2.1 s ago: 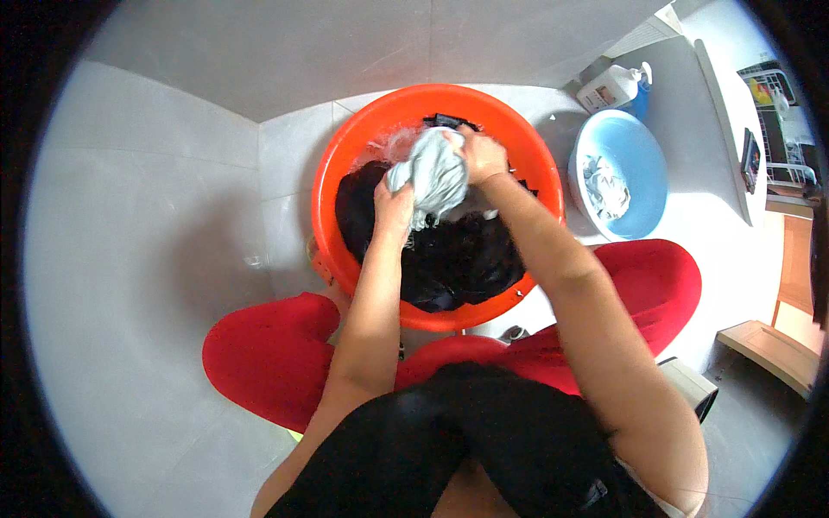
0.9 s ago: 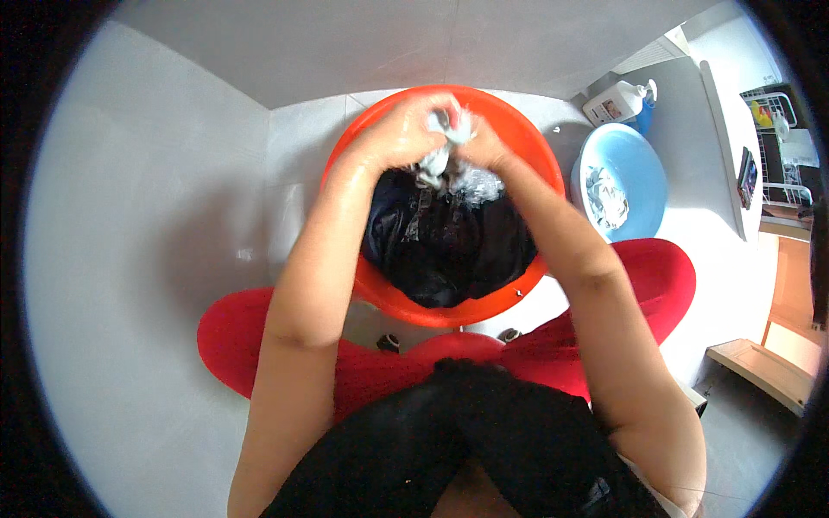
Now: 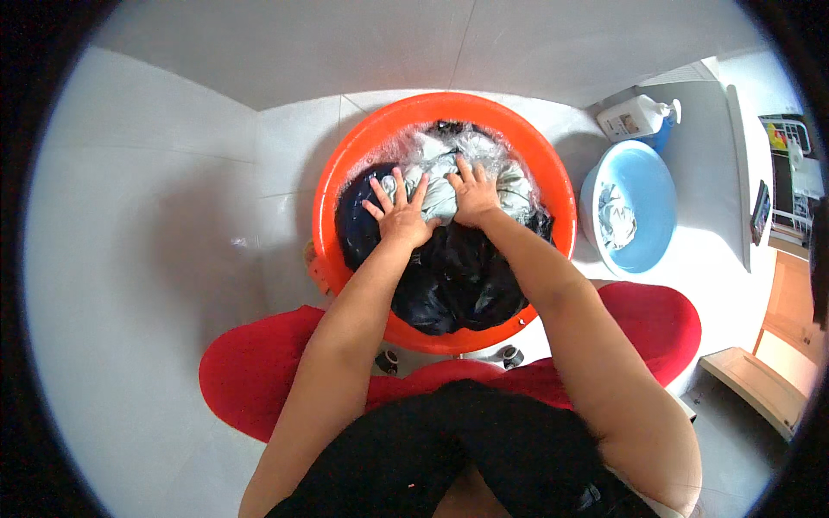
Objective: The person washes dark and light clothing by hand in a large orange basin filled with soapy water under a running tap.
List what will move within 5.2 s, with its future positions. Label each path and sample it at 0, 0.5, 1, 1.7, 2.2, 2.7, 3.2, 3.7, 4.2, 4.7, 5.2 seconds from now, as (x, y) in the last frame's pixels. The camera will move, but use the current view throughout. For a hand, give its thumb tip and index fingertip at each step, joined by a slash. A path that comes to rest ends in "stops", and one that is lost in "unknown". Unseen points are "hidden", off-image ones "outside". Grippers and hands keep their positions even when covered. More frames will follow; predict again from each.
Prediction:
pale grey-green garment: (444, 179) (457, 179) (460, 175) (449, 287) (454, 233) (453, 250) (453, 246) (461, 266) (466, 273) (455, 295) (498, 280)
left hand: (438, 223)/(426, 176) (432, 187)/(423, 165) (414, 176)/(410, 176) (399, 255)/(434, 252) (431, 202)/(460, 190) (441, 234)/(466, 225) (437, 222)/(464, 216) (438, 232)/(476, 239) (443, 221)/(473, 228) (420, 309)/(486, 305) (510, 280)/(526, 290)
right hand: (459, 211)/(451, 176) (453, 210)/(455, 197) (512, 181)/(497, 151) (467, 319)/(480, 285) (489, 284)/(504, 224) (467, 321)/(454, 293) (460, 312)/(446, 278) (461, 326)/(450, 335) (510, 268)/(443, 302) (500, 175)/(446, 169) (487, 205)/(502, 176)

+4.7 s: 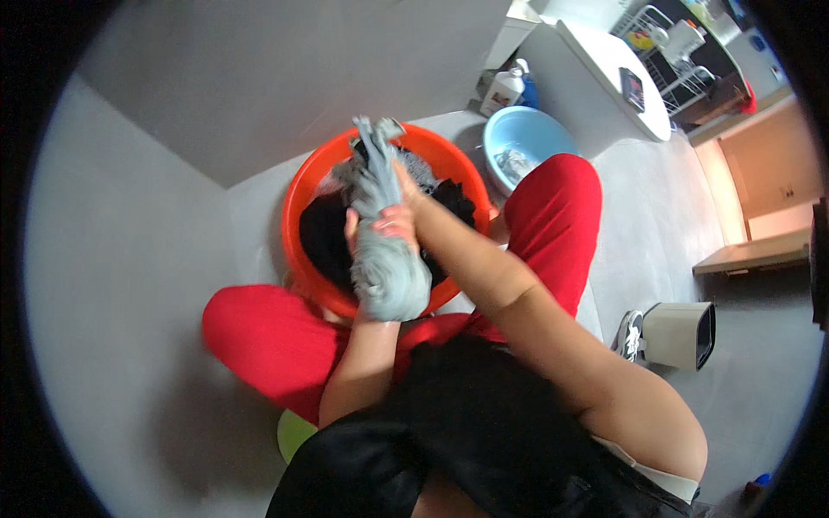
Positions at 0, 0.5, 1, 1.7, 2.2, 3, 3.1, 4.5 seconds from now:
pale grey-green garment: (383, 227) (438, 229) (387, 259) (398, 251) (415, 269) (415, 254) (416, 257) (352, 243)
left hand: (349, 215)/(392, 201) (419, 204)/(440, 214) (366, 198)/(390, 190) (390, 197)/(444, 207) (431, 219)/(425, 208) (405, 200)/(437, 204) (410, 201)/(435, 204) (377, 213)/(390, 207)
right hand: (388, 147)/(357, 160) (405, 191)/(409, 170) (369, 194)/(403, 203) (399, 156)/(385, 165) (401, 208)/(404, 181) (404, 145)/(374, 145) (385, 165)/(370, 160) (411, 275)/(381, 217)

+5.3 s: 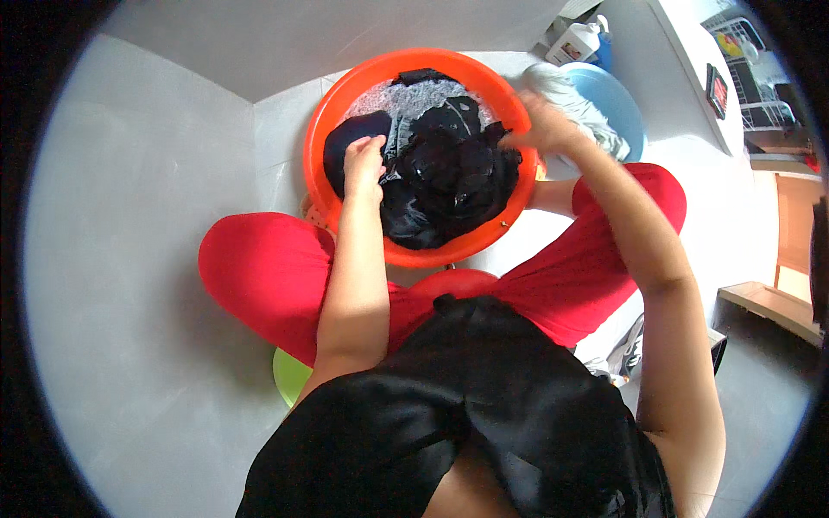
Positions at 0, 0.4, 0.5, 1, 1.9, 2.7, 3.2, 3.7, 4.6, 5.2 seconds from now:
black garment with printed band: (469, 155) (450, 150) (436, 133) (433, 111) (428, 106) (428, 106) (433, 112) (427, 111) (434, 104) (433, 109)
left hand: (384, 136)/(372, 137) (367, 134)/(357, 135) (356, 129)/(351, 133) (417, 105)/(399, 88) (403, 97)/(398, 109) (393, 122)/(373, 125) (429, 133)/(413, 127) (440, 127)/(402, 122) (419, 122)/(398, 96) (426, 137)/(415, 144)
right hand: (508, 147)/(514, 97) (460, 144)/(455, 130) (463, 111)/(456, 98) (432, 144)/(442, 110) (432, 120)/(430, 110) (447, 107)/(462, 81) (436, 144)/(442, 124) (468, 127)/(488, 113) (443, 128)/(446, 100) (434, 142)/(436, 134)

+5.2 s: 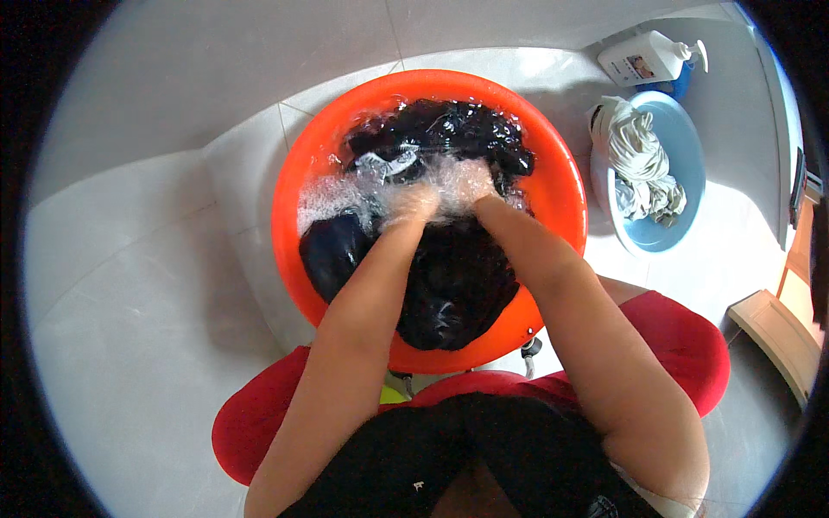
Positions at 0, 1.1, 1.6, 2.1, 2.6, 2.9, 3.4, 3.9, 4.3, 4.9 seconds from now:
black garment with printed band: (440, 153) (352, 306) (441, 209) (432, 175) (426, 176) (437, 209) (392, 281) (400, 194) (423, 178) (420, 175)
left hand: (430, 177)/(415, 178) (107, 302)/(121, 233) (350, 191)/(327, 155) (432, 187)/(407, 172) (407, 153)/(400, 152) (340, 167)/(353, 149) (106, 355)/(124, 304) (393, 209)/(355, 151) (413, 190)/(405, 172) (412, 176)/(404, 167)
right hand: (441, 186)/(443, 170) (482, 411)/(583, 152) (450, 193)/(459, 123) (459, 208)/(452, 184) (451, 148)/(459, 145) (557, 65)/(533, 82) (756, 66)/(698, 35) (435, 198)/(436, 149) (440, 196)/(440, 170) (400, 138)/(414, 100)

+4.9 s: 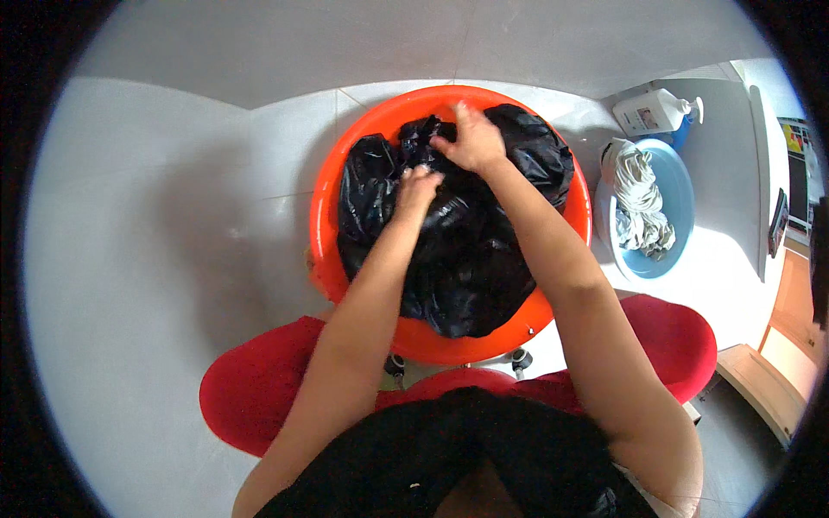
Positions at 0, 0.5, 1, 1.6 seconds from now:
black garment with printed band: (453, 181) (483, 217) (608, 459) (458, 300)
left hand: (445, 182)/(438, 173) (393, 234)/(393, 215) unknown
right hand: (447, 144)/(465, 115) (521, 102)/(524, 90) unknown

